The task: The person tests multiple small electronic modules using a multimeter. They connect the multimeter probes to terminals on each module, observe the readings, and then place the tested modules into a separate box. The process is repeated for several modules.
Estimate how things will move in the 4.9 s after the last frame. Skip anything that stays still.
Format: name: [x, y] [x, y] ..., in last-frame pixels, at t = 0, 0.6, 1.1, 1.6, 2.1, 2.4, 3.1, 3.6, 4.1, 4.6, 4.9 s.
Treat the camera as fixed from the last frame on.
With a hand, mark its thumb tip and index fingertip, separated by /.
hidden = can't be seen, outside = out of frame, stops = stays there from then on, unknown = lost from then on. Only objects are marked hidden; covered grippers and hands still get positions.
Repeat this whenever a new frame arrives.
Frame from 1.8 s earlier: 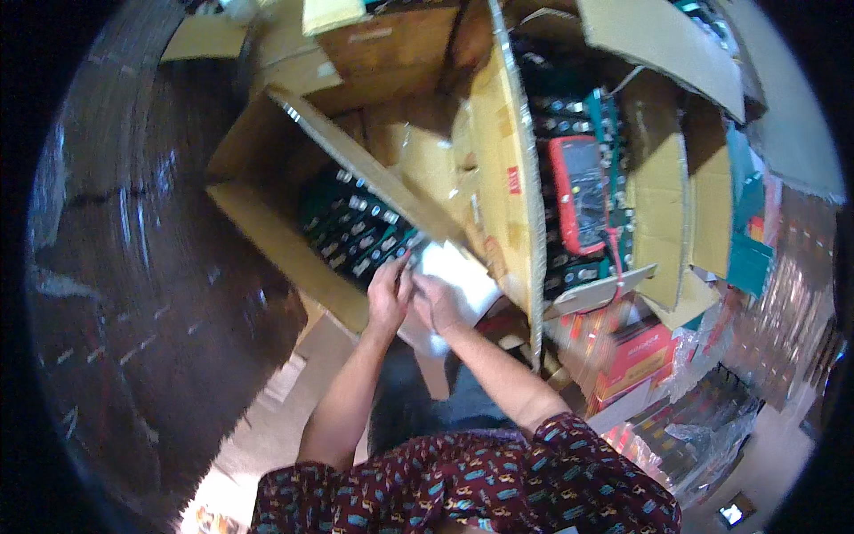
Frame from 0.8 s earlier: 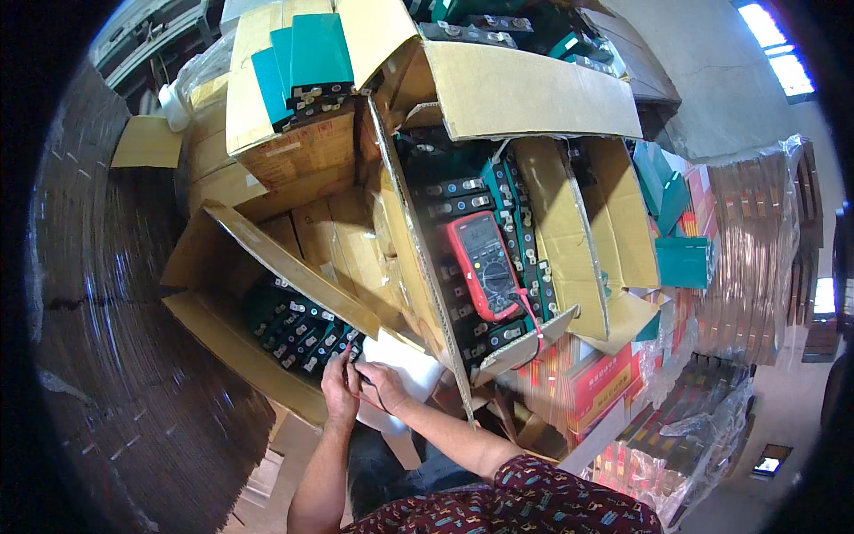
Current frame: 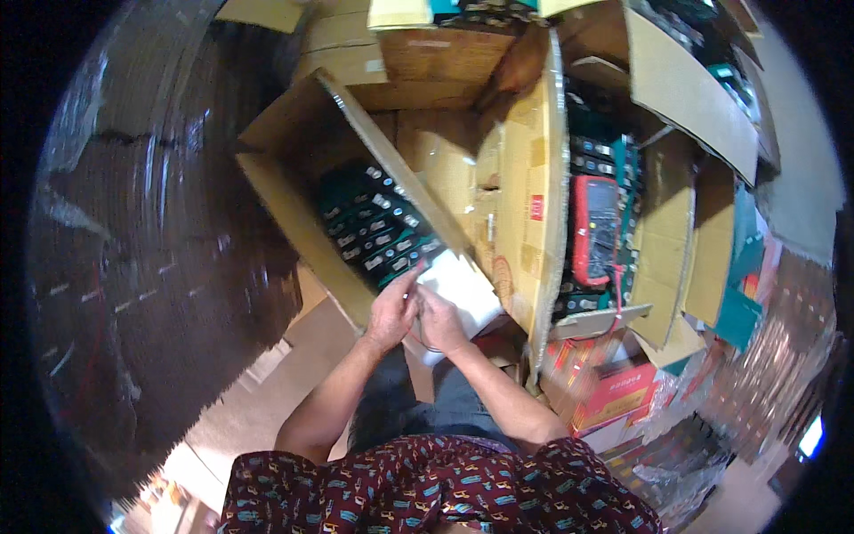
red multimeter probe: [427, 270] [436, 278] [426, 274] [422, 272] [423, 269] [399, 276] [396, 276] [404, 283] [403, 284] [394, 286] [395, 286]
black multimeter probe: [410, 287] [393, 295] [372, 288] [375, 290] [375, 290] [369, 292] [368, 292] [382, 277] stops
left hand: [416, 297]/[420, 268] [402, 312]/[399, 294] [380, 283]/[375, 272] [381, 287]/[376, 273] [380, 287]/[376, 274] [376, 287]/[372, 274] [376, 288]/[372, 275] [390, 271]/[389, 258] stops
right hand: [423, 300]/[414, 290] [432, 285]/[426, 281] [416, 280]/[415, 257] [417, 273]/[416, 260] [416, 270]/[416, 257] [402, 282]/[398, 267] [396, 283]/[393, 269] [398, 284]/[396, 274] [398, 287]/[393, 278] [388, 288]/[392, 285] [389, 286]/[391, 282]

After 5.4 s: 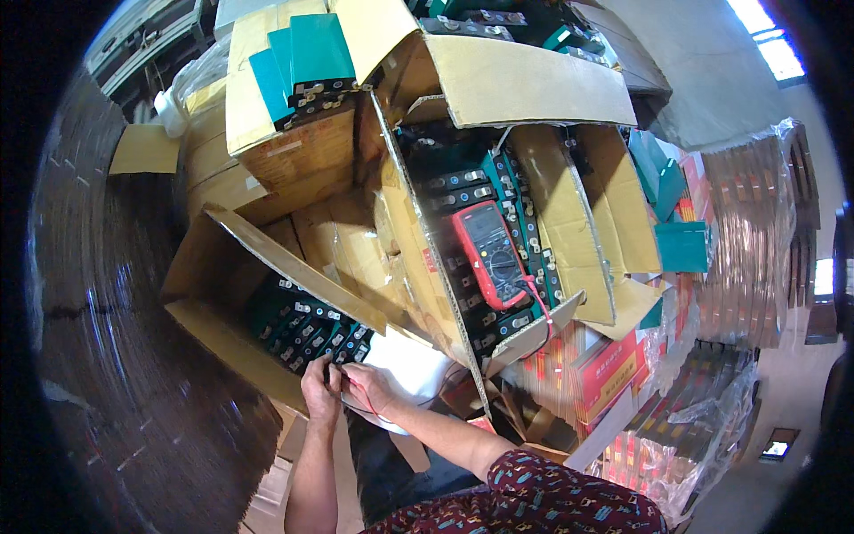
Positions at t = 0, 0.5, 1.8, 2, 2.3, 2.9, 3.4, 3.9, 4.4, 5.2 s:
red multimeter probe: [347, 376] [350, 372] [375, 349] [364, 332] [356, 330] [358, 338] [365, 344] [365, 354] [366, 356] [366, 363]
pair of teal battery cells: hidden hidden [323, 345] [323, 345] [323, 345] [323, 345] [331, 347] [325, 353] [295, 360] [346, 191]
left hand: [332, 369]/[328, 356] [336, 367]/[331, 356] [338, 356]/[315, 346] [336, 355]/[313, 345] [338, 361]/[314, 342] [344, 352]/[322, 331] [341, 348]/[331, 319] [332, 363]/[317, 328] [284, 400]/[259, 309] [323, 205]/[336, 168]
right hand: [341, 379]/[339, 374] [348, 375]/[340, 367] [369, 348]/[364, 337] [366, 343]/[355, 328] [360, 349]/[347, 327] [364, 354]/[350, 332] [368, 362]/[358, 351] [368, 371]/[362, 363] [369, 374]/[363, 367] [375, 380]/[364, 372]

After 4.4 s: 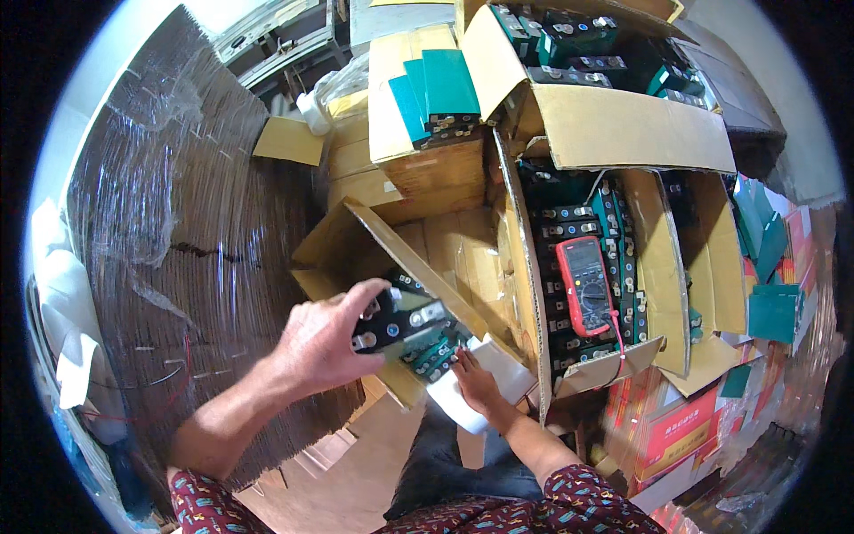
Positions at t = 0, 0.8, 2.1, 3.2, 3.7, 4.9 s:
red multimeter probe: [460, 358] [459, 363] [454, 362] [435, 368] [419, 374] [402, 323]
black multimeter probe: hidden hidden hidden [429, 381] [440, 379] [454, 336]
pair of teal battery cells: [400, 324] [474, 209] [453, 213] stops
left hand: [379, 358]/[382, 285] [452, 217]/[467, 187] [442, 390]/[441, 374] [435, 393]/[437, 379] [428, 385]/[419, 364] [410, 320]/[414, 304]
right hand: [459, 374]/[455, 366] [462, 381]/[455, 371] [439, 361]/[442, 346] [433, 377]/[435, 360] [422, 392]/[445, 376] [447, 330]/[452, 322]

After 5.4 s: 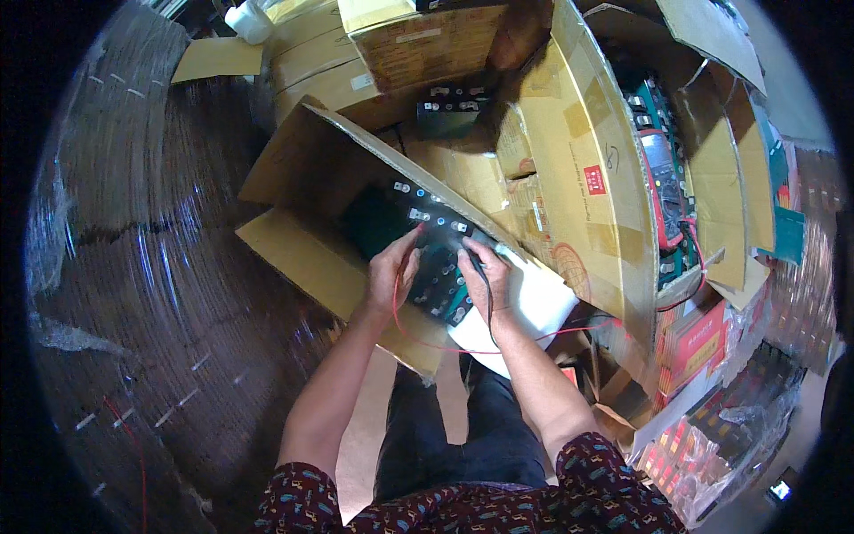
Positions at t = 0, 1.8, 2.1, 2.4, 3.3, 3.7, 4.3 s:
red multimeter probe: [410, 247] [400, 247] [400, 246] [399, 244] [391, 229] [397, 222] [398, 221]
black multimeter probe: [475, 263] [466, 263] [464, 263] [464, 261] [465, 255] [451, 232] [451, 233]
left hand: [413, 246]/[421, 226] [402, 250]/[406, 231] [401, 246]/[407, 229] [398, 244]/[407, 230] [397, 234]/[397, 211] [403, 224]/[400, 201] [404, 229]/[401, 203]
right hand: [461, 254]/[465, 241] [453, 254]/[458, 242] [453, 254]/[457, 242] [451, 253]/[456, 240] [453, 250]/[456, 238] [440, 227]/[444, 214] [440, 226]/[442, 216]

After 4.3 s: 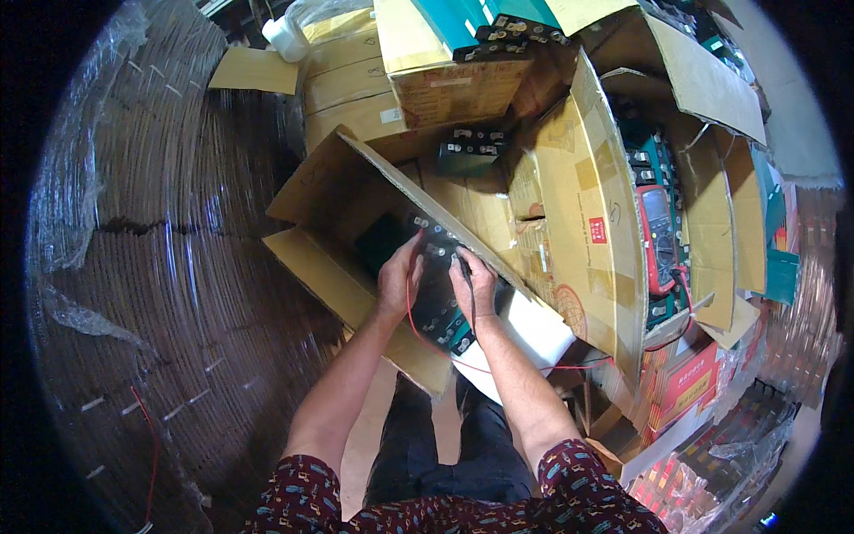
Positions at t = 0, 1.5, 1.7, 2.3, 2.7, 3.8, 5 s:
red multimeter probe: [415, 252] [403, 248] [404, 248] [442, 273] [393, 273] [388, 289] hidden
black multimeter probe: [464, 268] [451, 272] [452, 272] [449, 304] [406, 300] [382, 316] hidden
teal battery cell: [444, 254] [444, 254] [444, 254] [444, 254] [449, 253] [529, 385] outside
left hand: [420, 261]/[420, 235] [402, 261]/[409, 237] [404, 259]/[408, 235] [438, 312]/[453, 279] [408, 296]/[410, 280] [381, 303]/[394, 292] [485, 460]/[479, 454]
right hand: [455, 261]/[457, 251] [444, 260]/[450, 245] [444, 262]/[450, 247] [444, 302]/[443, 297] [434, 245]/[429, 228] [508, 429]/[547, 402] outside

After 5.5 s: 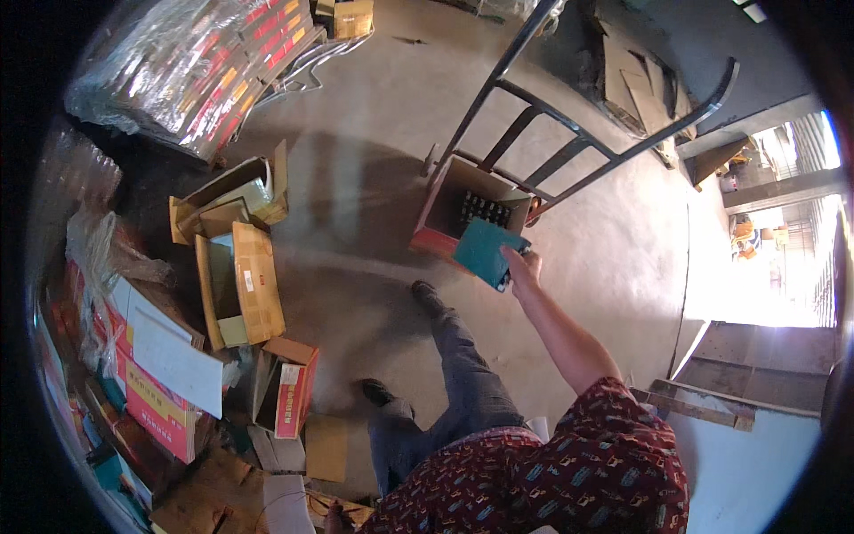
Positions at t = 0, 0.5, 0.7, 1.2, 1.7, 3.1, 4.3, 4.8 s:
teal battery cell: [490, 254] [447, 217] [471, 219] [462, 219] hidden hidden hidden hidden
left hand: [349, 492]/[352, 498] [366, 441]/[369, 449] [372, 416]/[375, 424] [365, 430]/[368, 438] [372, 495]/[378, 494] outside outside outside
right hand: [502, 249]/[504, 250] [443, 210]/[453, 213] [463, 202]/[467, 200] [461, 200]/[460, 197] [418, 315]/[413, 315] outside/[259, 532] outside outside

